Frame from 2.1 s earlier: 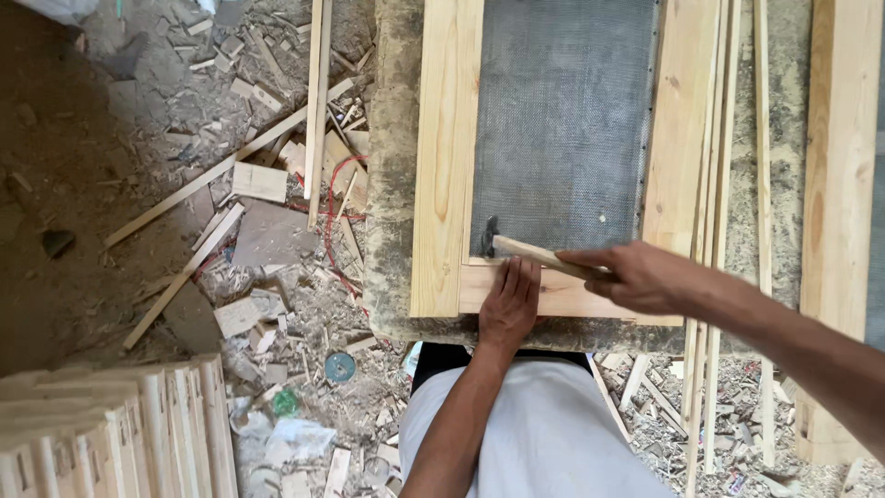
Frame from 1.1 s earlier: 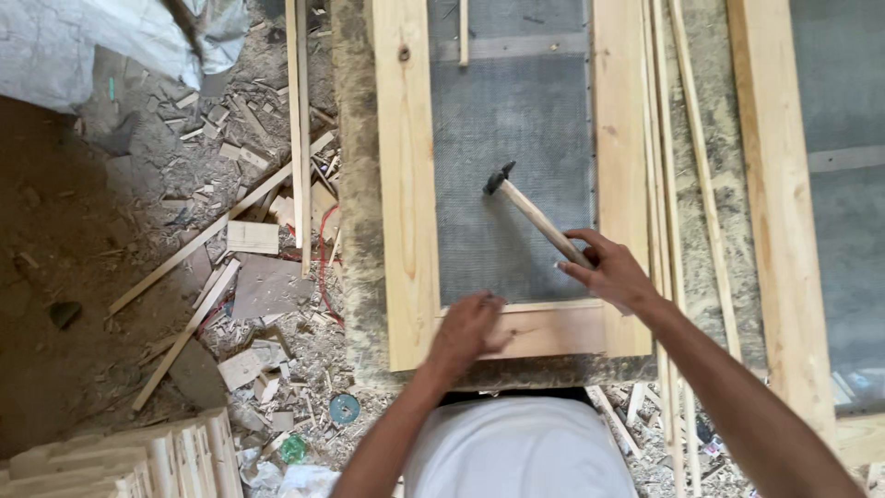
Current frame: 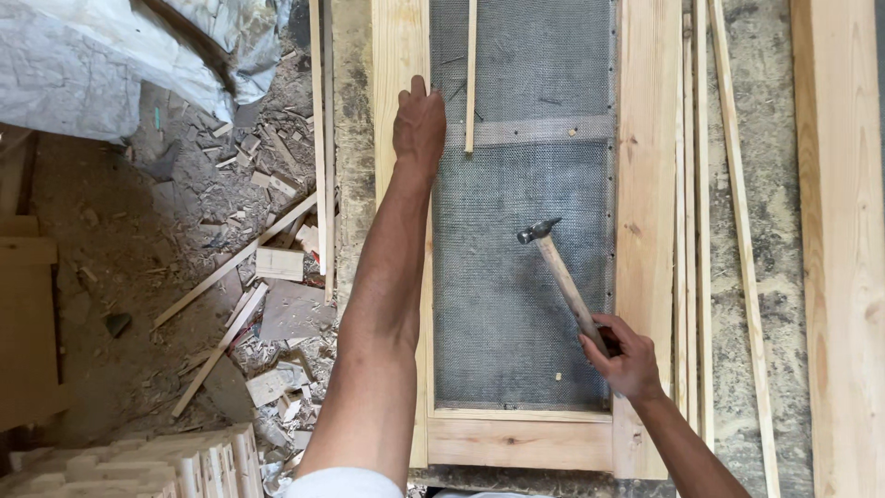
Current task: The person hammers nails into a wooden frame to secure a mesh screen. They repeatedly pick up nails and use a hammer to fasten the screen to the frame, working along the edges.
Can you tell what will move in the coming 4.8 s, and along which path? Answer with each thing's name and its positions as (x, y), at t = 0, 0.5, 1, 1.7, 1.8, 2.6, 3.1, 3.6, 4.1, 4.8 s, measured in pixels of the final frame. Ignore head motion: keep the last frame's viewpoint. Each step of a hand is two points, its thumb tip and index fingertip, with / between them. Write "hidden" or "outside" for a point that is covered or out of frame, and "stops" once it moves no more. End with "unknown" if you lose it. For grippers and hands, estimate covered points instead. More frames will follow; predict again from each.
hammer with wooden handle: (567, 284) (564, 284) (565, 284) (570, 278) (570, 282) (570, 280) (560, 297) (562, 308) (562, 352) (557, 477)
small metal nail: hidden hidden hidden hidden hidden hidden (495, 402) (508, 404) (481, 394) (473, 415)
left hand: (424, 109)/(435, 116) (421, 100)/(431, 107) (420, 102)/(438, 97) (441, 118)/(439, 107) (447, 106)/(444, 98) (460, 163)/(455, 141) (498, 407)/(501, 391) (512, 407)/(513, 394) (485, 398)/(481, 386) (473, 416)/(471, 406)
right hand: (581, 344)/(586, 320) (576, 341)/(583, 320) (576, 341)/(584, 322) (584, 338)/(589, 321) (583, 340)/(590, 321) (586, 337)/(592, 322) (575, 349)/(583, 332) (578, 359)/(584, 341) (573, 416)/(580, 379) outside/(587, 488)

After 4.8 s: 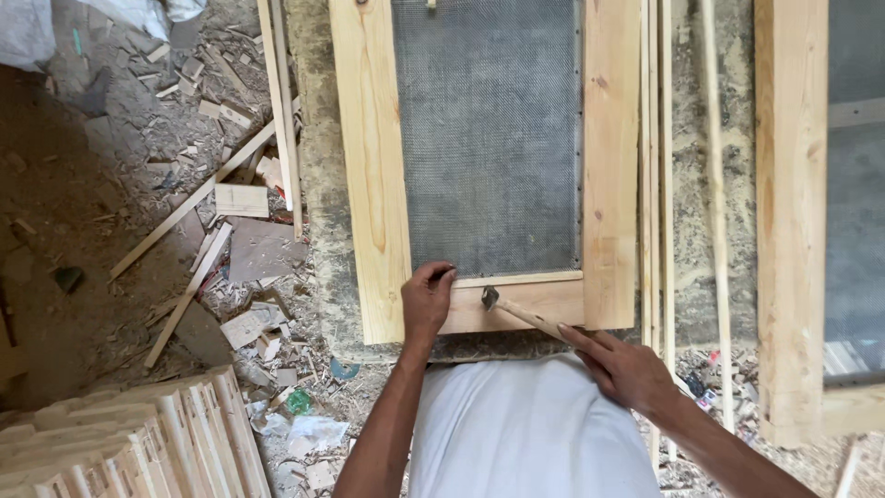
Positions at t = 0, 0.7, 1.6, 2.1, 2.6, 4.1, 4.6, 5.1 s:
hammer with wooden handle: (536, 322) (544, 314) (556, 291) (547, 270) (534, 263) (538, 220) (543, 266) (545, 217)
small metal nail: (454, 273) (482, 267) (489, 267) stops
left hand: (454, 272)/(452, 265) (483, 267)/(480, 260) (490, 269)/(490, 263) (490, 271)/(489, 264) (490, 268)/(489, 263) (492, 272)/(469, 268) stops
right hand: (581, 360)/(565, 327) (582, 357)/(569, 323) (590, 341)/(579, 306) (596, 310)/(574, 279) (581, 298)/(555, 268) (588, 265)/(567, 232) (583, 292)/(561, 268) (596, 269)/(577, 236)

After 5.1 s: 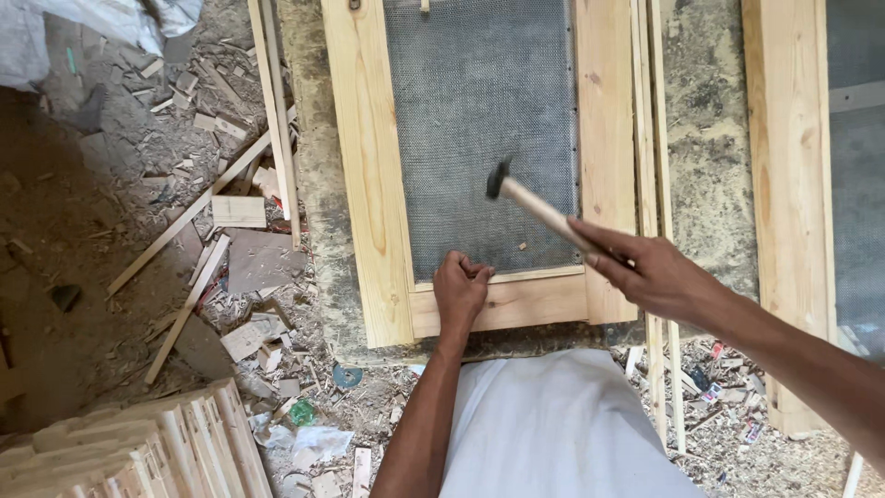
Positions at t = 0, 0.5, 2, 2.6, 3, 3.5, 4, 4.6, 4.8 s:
hammer with wooden handle: (546, 213) (540, 244) (546, 217) (545, 283) (555, 287) (550, 278) (558, 272) (563, 248) (547, 312)
right hand: (599, 263)/(579, 231) (587, 286)/(568, 260) (596, 286)/(579, 246) (581, 316)/(566, 292) (588, 320)/(569, 290) (585, 317)/(572, 285) (592, 323)/(581, 284) (596, 311)/(586, 265) (569, 345)/(560, 311)

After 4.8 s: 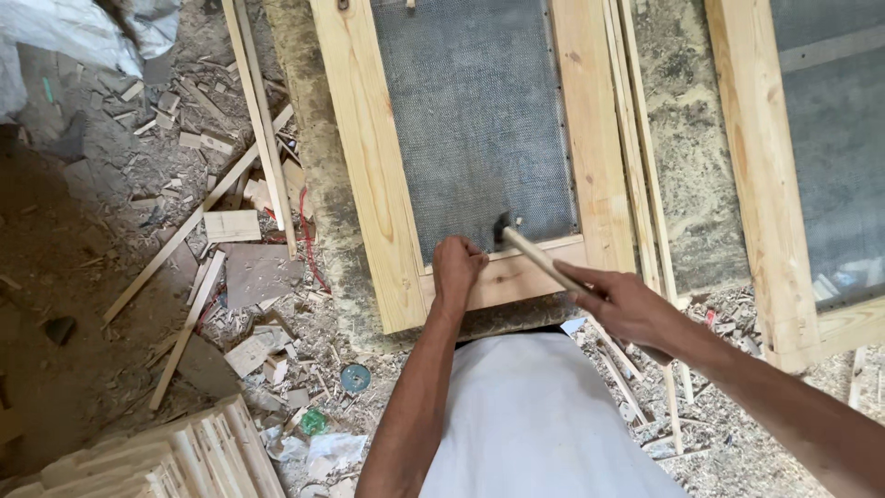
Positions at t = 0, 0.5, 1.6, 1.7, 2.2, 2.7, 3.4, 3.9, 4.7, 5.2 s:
hammer with wooden handle: (553, 270) (551, 258) (552, 191) (540, 267) (547, 260) (552, 258) (541, 177) (542, 177) (538, 230) (539, 246)
right hand: (577, 296)/(565, 268) (583, 291)/(569, 265) (583, 243)/(571, 205) (569, 288)/(554, 265) (576, 282)/(560, 260) (580, 275)/(570, 255) (582, 212)/(567, 184) (580, 215)/(567, 186) (575, 242)/(559, 228) (567, 267)/(551, 243)

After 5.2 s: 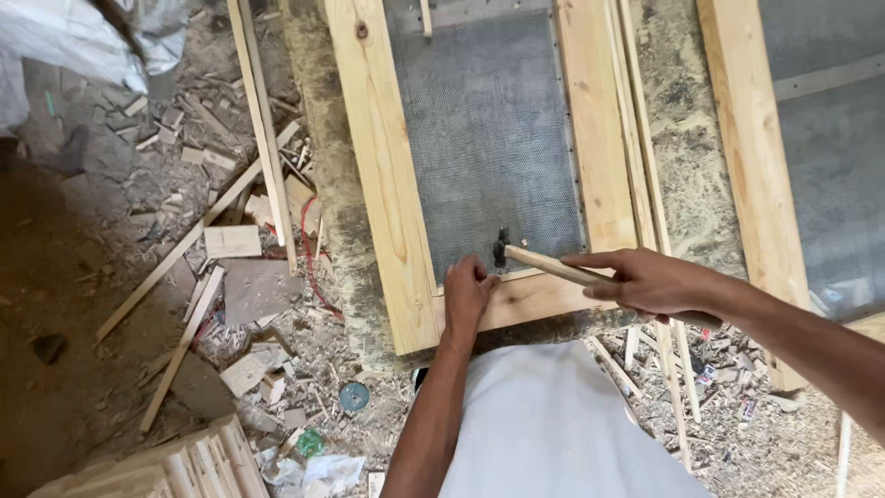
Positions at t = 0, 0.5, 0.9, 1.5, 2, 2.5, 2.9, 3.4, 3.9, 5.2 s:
hammer with wooden handle: (559, 268) (574, 287) (564, 285) (565, 245) (560, 218) (566, 201) (567, 201) (573, 196) (573, 220) (573, 207)
left hand: (498, 278)/(483, 277) (488, 316)/(489, 288) (486, 306)/(487, 281) (486, 310)/(489, 284) (487, 313)/(489, 284) (487, 323)/(489, 284) (488, 325)/(489, 279) (488, 330)/(490, 283) (491, 333)/(491, 280) (503, 326)/(495, 278)
right hand: (587, 290)/(569, 265) (615, 328)/(600, 289) (598, 318)/(586, 291) (611, 276)/(596, 252) (615, 251)/(594, 224) (618, 244)/(596, 213) (621, 234)/(593, 208) (623, 230)/(597, 202) (623, 236)/(595, 222) (617, 236)/(592, 206)

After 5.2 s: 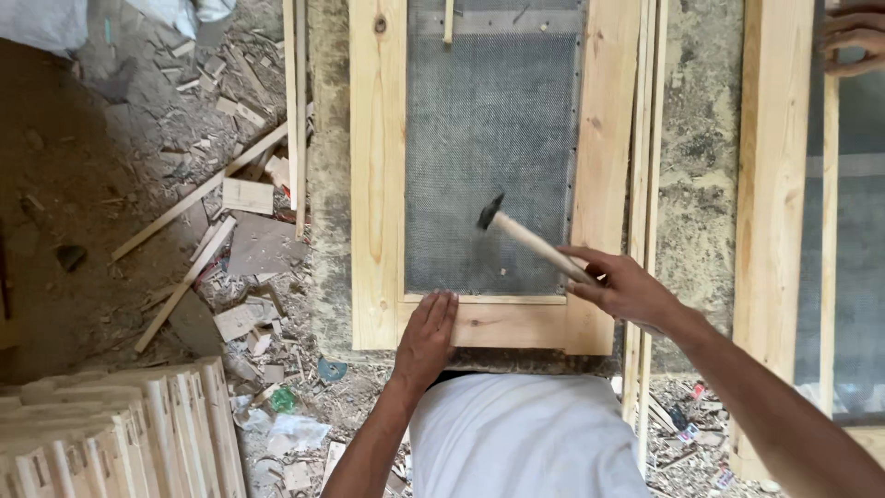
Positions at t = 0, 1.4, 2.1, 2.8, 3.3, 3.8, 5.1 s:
hammer with wooden handle: (539, 248) (596, 127) (588, 192) (628, 318) (612, 324) (604, 300) (615, 279)
small metal nail: (521, 14) hidden (528, 288) (560, 306) (564, 308) (549, 302) (550, 302)
left hand: (456, 345)/(456, 298) (511, 39)/(517, 38) (512, 290)/(516, 282) (550, 299)/(551, 289) (555, 301)/(554, 290) (546, 298)/(544, 286) (543, 300)/(542, 289)
right hand: (574, 288)/(560, 251) (579, 175)/(586, 164) (580, 228)/(587, 216) (638, 377)/(646, 355) (645, 378)/(634, 338) (642, 345)/(626, 307) (648, 327)/(641, 294)

